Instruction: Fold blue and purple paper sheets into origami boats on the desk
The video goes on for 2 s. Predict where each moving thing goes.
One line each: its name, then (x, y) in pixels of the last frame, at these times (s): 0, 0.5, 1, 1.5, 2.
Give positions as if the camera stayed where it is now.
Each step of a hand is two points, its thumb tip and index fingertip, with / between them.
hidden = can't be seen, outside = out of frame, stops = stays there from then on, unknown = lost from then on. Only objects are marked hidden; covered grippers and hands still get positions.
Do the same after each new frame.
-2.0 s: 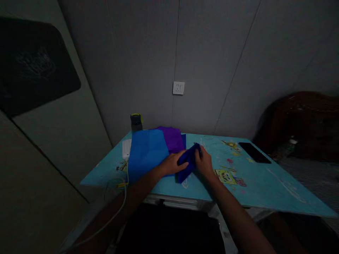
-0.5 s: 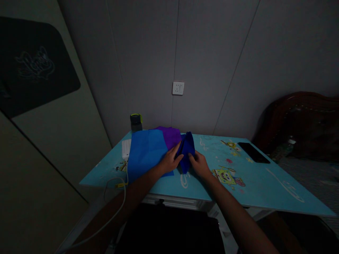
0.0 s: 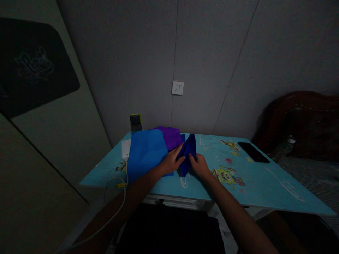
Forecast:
dark blue origami boat: (188, 154) (187, 154) (185, 156) (186, 159) (178, 147)
left hand: (184, 157)/(184, 143) (185, 158)/(184, 143) (182, 154)/(182, 158) (183, 156)/(182, 161) (175, 148)/(175, 152)
right hand: (189, 154)/(189, 161) (188, 154)/(188, 159) (189, 155)/(187, 159) (190, 153)/(188, 157) (190, 154)/(189, 146)

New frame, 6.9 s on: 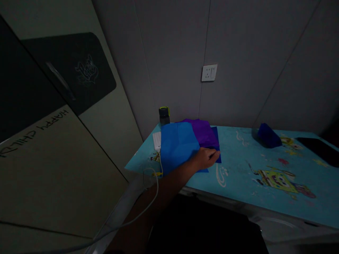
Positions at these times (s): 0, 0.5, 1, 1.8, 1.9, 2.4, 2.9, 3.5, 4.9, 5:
light blue paper sheet: (180, 146) (180, 146) (180, 146) (181, 149) (181, 149) (179, 147) (180, 148) (230, 127) (227, 144) (228, 144)
left hand: (219, 154)/(213, 161) (219, 153)/(213, 161) (206, 143)/(208, 146) (203, 148)/(193, 140) (202, 148)/(193, 141) (200, 143)/(200, 135) (207, 149)/(209, 145) (207, 144)/(207, 132) (205, 138)/(202, 138) (205, 139)/(203, 138)

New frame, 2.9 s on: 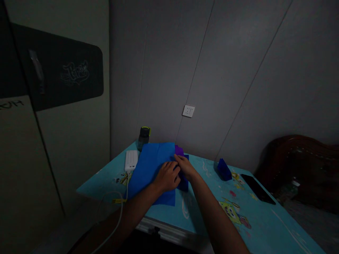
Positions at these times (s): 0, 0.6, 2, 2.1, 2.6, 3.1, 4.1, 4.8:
light blue paper sheet: (153, 171) (197, 158) (194, 172) (194, 173) (194, 173) (194, 173) (197, 185) (195, 174)
left hand: (177, 175)/(180, 171) (178, 171)/(179, 159) (177, 165)/(175, 164) (178, 165)/(175, 164) (177, 165)/(176, 164) (178, 166)/(178, 163) (175, 170)/(177, 169) (176, 164)/(176, 167)
right hand: (174, 156)/(172, 159) (211, 161)/(212, 160) (204, 173)/(203, 168) stops

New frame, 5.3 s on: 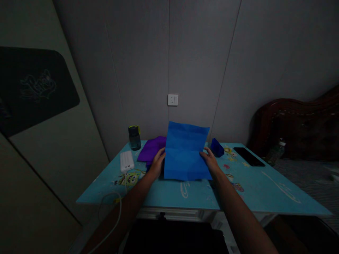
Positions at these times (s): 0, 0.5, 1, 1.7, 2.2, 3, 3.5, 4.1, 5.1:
light blue paper sheet: (186, 151) (188, 150) (173, 150) (182, 161) (184, 161) (182, 160) (183, 161) (181, 154) (174, 152)
left hand: (166, 154)/(167, 148) (165, 153)/(176, 158) (163, 152)/(168, 148) (174, 161)/(172, 149) (177, 164)/(175, 152) (176, 162)/(175, 154) (176, 163)/(176, 155) (175, 160)/(174, 153) (169, 156)/(169, 152)
right hand: (200, 152)/(201, 148) (206, 152)/(206, 151) (192, 159)/(188, 156) (193, 153)/(189, 153) (192, 154)/(190, 151) (193, 153)/(189, 155) (193, 154)/(190, 153) (190, 157)/(187, 158) (188, 157)/(187, 157)

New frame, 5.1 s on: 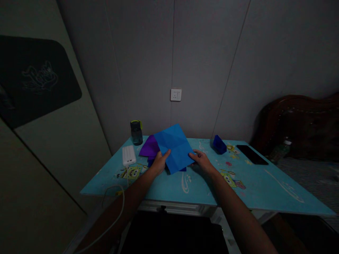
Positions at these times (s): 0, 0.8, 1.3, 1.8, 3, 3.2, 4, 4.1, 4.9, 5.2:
light blue paper sheet: (175, 147) (211, 176) (211, 175) (209, 174) (205, 176) (207, 176) (216, 184) (215, 184) (214, 173) (212, 171)
left hand: (171, 151)/(171, 148) (212, 175)/(213, 173) (210, 178)/(211, 170) (203, 172)/(207, 170) (201, 174)/(206, 166) (201, 174)/(206, 166) (209, 179)/(208, 179) (208, 178)/(208, 177) (208, 181)/(210, 179) (208, 181)/(209, 180)
right hand: (190, 153)/(189, 152) (214, 162)/(216, 161) (212, 168)/(215, 161) (213, 165)/(218, 159) (219, 183)/(211, 177) (222, 190)/(217, 181) (209, 172)/(202, 166) (209, 171)/(202, 165) (225, 185)/(221, 187) (217, 173)/(222, 181)

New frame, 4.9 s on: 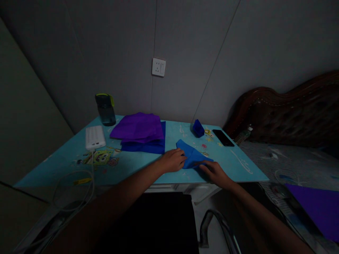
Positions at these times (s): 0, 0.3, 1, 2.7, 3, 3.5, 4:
light blue paper sheet: (191, 155) (189, 154) (187, 153) (188, 150) (192, 151) (190, 153) (196, 149)
right hand: (200, 166)/(196, 168) (194, 156)/(198, 162) (192, 157)/(195, 151) (193, 158)/(187, 155) (193, 163)/(186, 156) (194, 168)/(188, 158) (207, 149)/(203, 144)

